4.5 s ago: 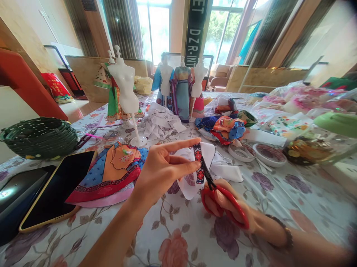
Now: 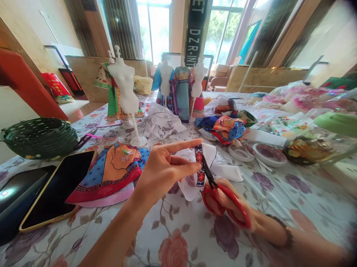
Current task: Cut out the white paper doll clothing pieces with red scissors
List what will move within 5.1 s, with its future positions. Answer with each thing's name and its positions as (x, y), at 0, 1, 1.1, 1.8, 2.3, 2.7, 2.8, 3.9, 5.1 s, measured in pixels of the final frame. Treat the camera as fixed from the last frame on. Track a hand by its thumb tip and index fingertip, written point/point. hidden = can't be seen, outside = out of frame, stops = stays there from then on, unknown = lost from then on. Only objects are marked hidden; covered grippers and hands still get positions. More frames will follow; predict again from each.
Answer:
red-handled scissors: (219, 194) (216, 187) (216, 186) (220, 173) (217, 170) (215, 170) (212, 173) (223, 179) (209, 176)
white doll clothing piece with patterned strip: (201, 165) (196, 158) (194, 156) (200, 137) (202, 139) (197, 149) (198, 153) (192, 156) (187, 154)
left hand: (203, 164)/(200, 142) (200, 157)/(193, 133) (199, 157)/(192, 132) (209, 143)/(197, 115) (208, 149)/(201, 124) (202, 161)/(199, 134) (203, 165)/(201, 138) (192, 153)/(187, 136) (185, 153)/(185, 130)

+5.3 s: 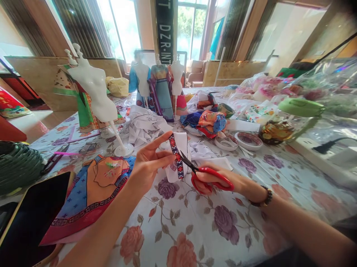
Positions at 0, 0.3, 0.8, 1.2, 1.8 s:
right hand: (192, 175)/(215, 192) (193, 174)/(215, 190) (203, 171)/(213, 189) (200, 170)/(217, 191) (193, 174)/(216, 190)

